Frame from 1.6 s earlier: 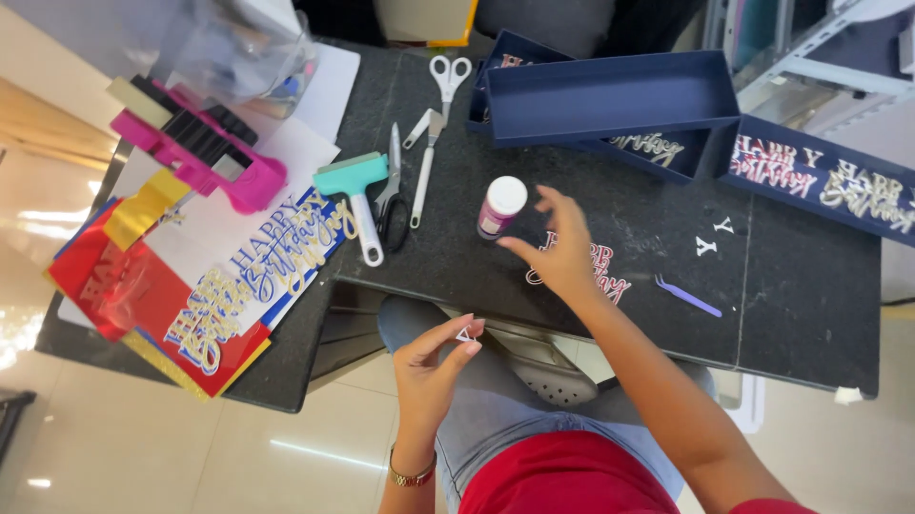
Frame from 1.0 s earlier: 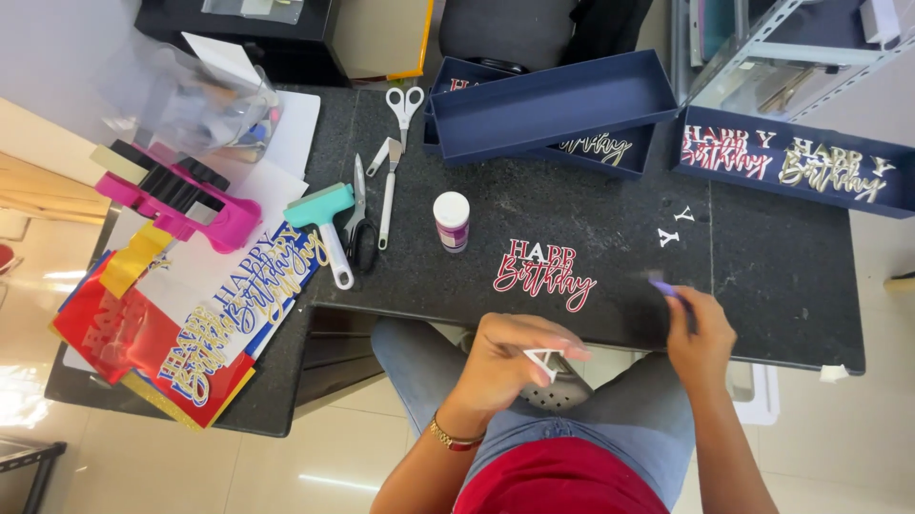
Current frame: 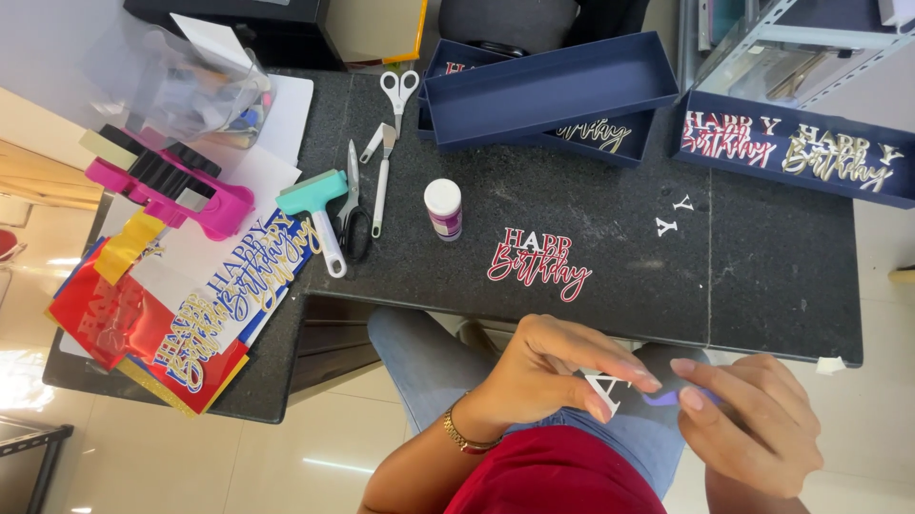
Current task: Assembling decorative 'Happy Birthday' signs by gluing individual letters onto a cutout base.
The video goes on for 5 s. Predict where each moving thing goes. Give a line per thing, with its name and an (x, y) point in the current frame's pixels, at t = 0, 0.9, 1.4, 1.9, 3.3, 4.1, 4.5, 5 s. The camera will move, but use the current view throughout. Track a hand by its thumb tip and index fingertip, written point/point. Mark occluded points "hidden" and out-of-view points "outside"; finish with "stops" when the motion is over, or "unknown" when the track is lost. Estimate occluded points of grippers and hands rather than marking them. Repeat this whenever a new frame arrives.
purple tweezers: (669, 397) (705, 321) (645, 315) (654, 312) (546, 304) (546, 299) (547, 299) (579, 300)
red letter A with white back: (605, 391) (708, 305) (639, 279) (651, 279) (554, 267) stops
red and white Happy Birthday sign: (539, 263) (539, 263) (539, 263) (539, 263) (570, 276) stops
left hand: (616, 418)/(640, 378) (550, 328)/(552, 330) (494, 320)/(483, 322) (494, 292)/(487, 327) (536, 278)/(545, 258) (533, 277)/(551, 255) (533, 279)/(556, 262) (532, 280)/(554, 263)
right hand: (696, 378)/(686, 389) (703, 339)/(704, 328) (649, 328)/(641, 326) (656, 327)/(650, 329) (552, 304)/(551, 309) (549, 302)/(545, 306) (550, 301)/(546, 306) (567, 320)/(574, 310)

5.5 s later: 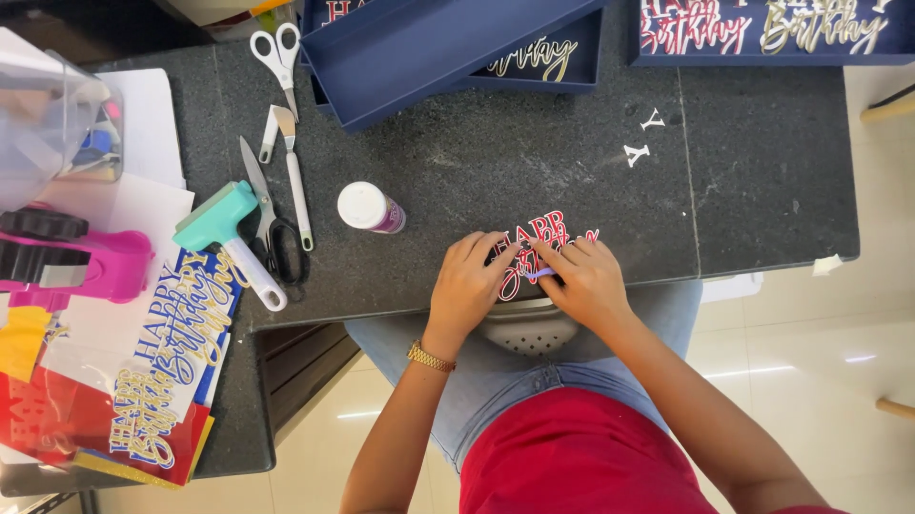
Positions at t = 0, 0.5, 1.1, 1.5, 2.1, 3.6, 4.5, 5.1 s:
purple tweezers: (540, 273) (539, 272) (539, 273) (585, 266) (644, 280) (671, 308) (676, 273) (692, 216)
white backing letter Y: (636, 154) (636, 154) (636, 154) (636, 154) (636, 154) (642, 279) (621, 280) (634, 253)
left hand: (503, 261)/(518, 244) (505, 260)/(519, 246) (507, 260)/(519, 247) (503, 255)/(511, 242) (566, 289)/(533, 236) (524, 294)/(475, 232) (638, 312)/(613, 252) (503, 326)/(496, 299)
right hand: (543, 262)/(535, 246) (542, 263)/(534, 245) (540, 265)/(534, 247) (566, 247)/(566, 245) (628, 246)/(625, 253) (647, 286)/(642, 281) (636, 270)/(636, 261) (668, 212)/(668, 205)

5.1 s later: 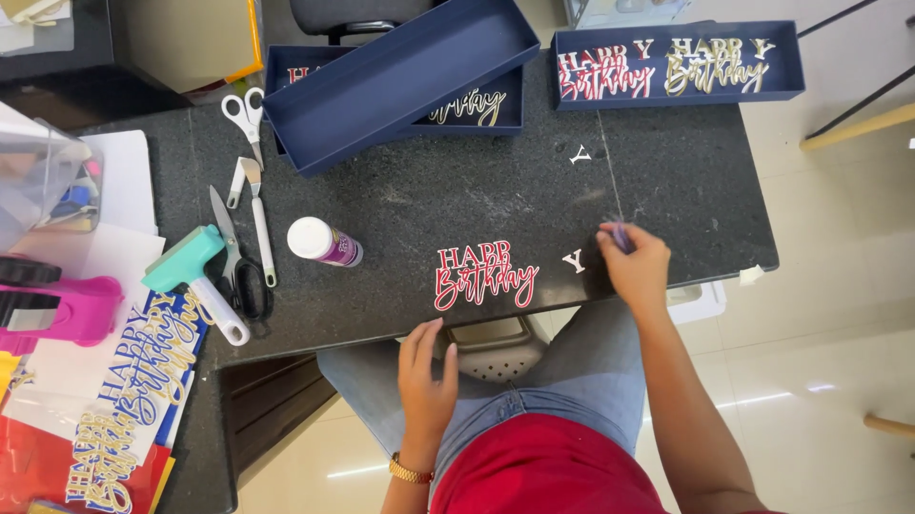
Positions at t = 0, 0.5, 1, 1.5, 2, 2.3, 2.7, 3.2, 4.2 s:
purple tweezers: (622, 236) (601, 201) (644, 333) (674, 386) (641, 426) (633, 465) (657, 317) (641, 238) (621, 347)
red letter Y with white back: (579, 154) (579, 163) (609, 294) (625, 324) (592, 334) (568, 328) (478, 303) (348, 321) (334, 292)
left hand: (452, 345)/(444, 320) (585, 323)/(576, 265) (591, 317)/(585, 270) (629, 344)/(632, 303) (599, 361)/(605, 311) (578, 346)/(584, 313) (490, 322)/(493, 294) (359, 332)/(350, 303) (335, 299)/(335, 269)
right hand: (600, 233)/(602, 228) (588, 194)/(586, 169) (624, 301)/(615, 294) (639, 320)/(626, 329) (613, 329)/(593, 339) (583, 338)/(575, 332) (599, 266)/(612, 245) (639, 232)/(640, 211) (338, 270)/(327, 228)

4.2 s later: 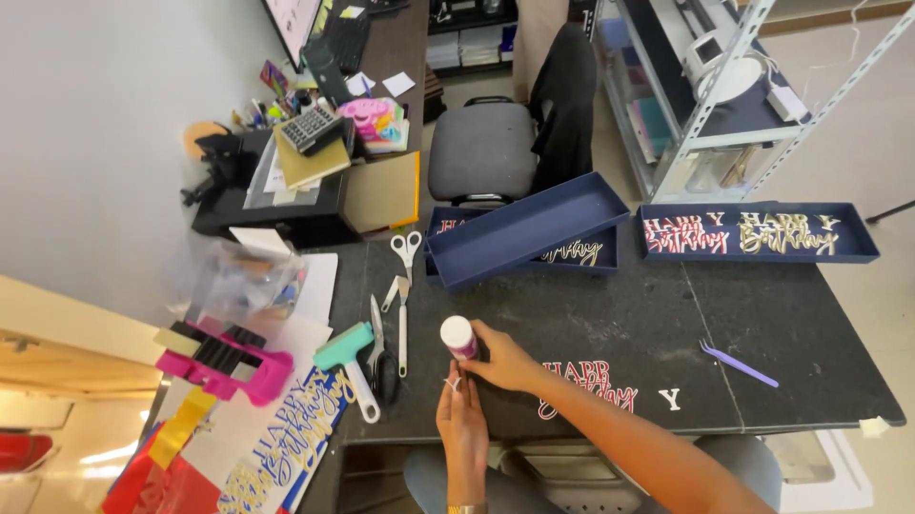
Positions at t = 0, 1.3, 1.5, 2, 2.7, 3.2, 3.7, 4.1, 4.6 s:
pink and purple glue bottle: (460, 340) (530, 314) (590, 318) (790, 458) (803, 452) (800, 450) (798, 465) (799, 484) (800, 472)
red letter Y with white back: (453, 384) (442, 388) (473, 374) (617, 442) (642, 449) (646, 451) stops
left hand: (456, 388)/(455, 365) (449, 393)/(446, 371) (488, 388)/(480, 361) (635, 477)/(625, 421) (663, 489)/(650, 427) (664, 491)/(653, 429) stops
right hand: (462, 363)/(457, 330) (505, 324)/(498, 316) (572, 327)/(564, 310) (807, 495)/(773, 408) (824, 485)/(786, 406) (826, 480)/(786, 404) (832, 505)/(787, 421) outside/(787, 436) outside/(800, 426)

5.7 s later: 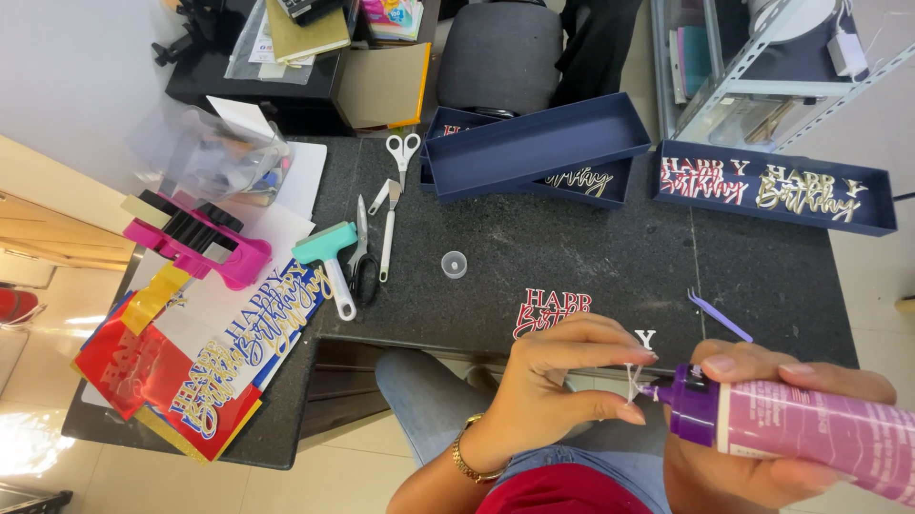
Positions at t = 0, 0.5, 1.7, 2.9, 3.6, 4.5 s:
pink and purple glue bottle: (796, 424) (789, 434) (524, 227) (458, 252) stops
red letter Y with white back: (633, 381) (628, 381) (486, 388) (462, 371) (538, 335) (588, 364)
left hand: (641, 420)/(646, 358) (637, 418)/(642, 358) (500, 402)/(494, 375) (472, 381)/(468, 357) (540, 349)/(532, 304) (589, 375)/(593, 332)
right hand: (824, 477)/(804, 381) (813, 494)/(791, 393) (493, 241)/(497, 231) (452, 273)/(473, 230) (565, 347)/(576, 322) (600, 358)/(597, 355)

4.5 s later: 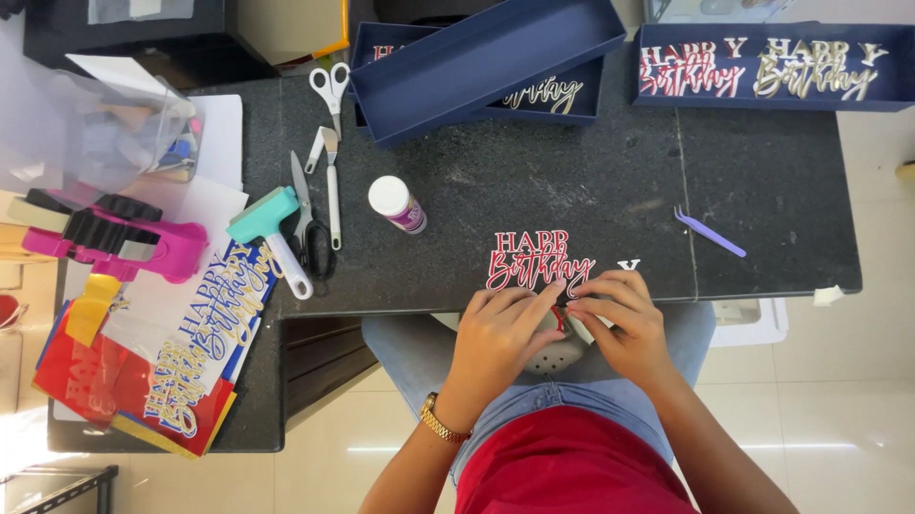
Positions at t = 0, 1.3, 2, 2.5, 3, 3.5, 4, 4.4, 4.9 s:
red letter Y with white back: (560, 317) (685, 292) (704, 291) (641, 268) stops
left hand: (562, 329)/(560, 285) (625, 312)/(630, 269) (623, 319)/(638, 277) (608, 313)/(611, 275) (621, 315)/(622, 271) (630, 310)/(635, 271) stops
right hand: (574, 307)/(571, 305) (696, 297)/(700, 293) (714, 296)/(717, 291) (656, 269)/(659, 268) (651, 265)/(650, 265) (650, 264)/(648, 265) (649, 264)/(648, 265) (652, 263)/(651, 264) (657, 314)/(667, 339)

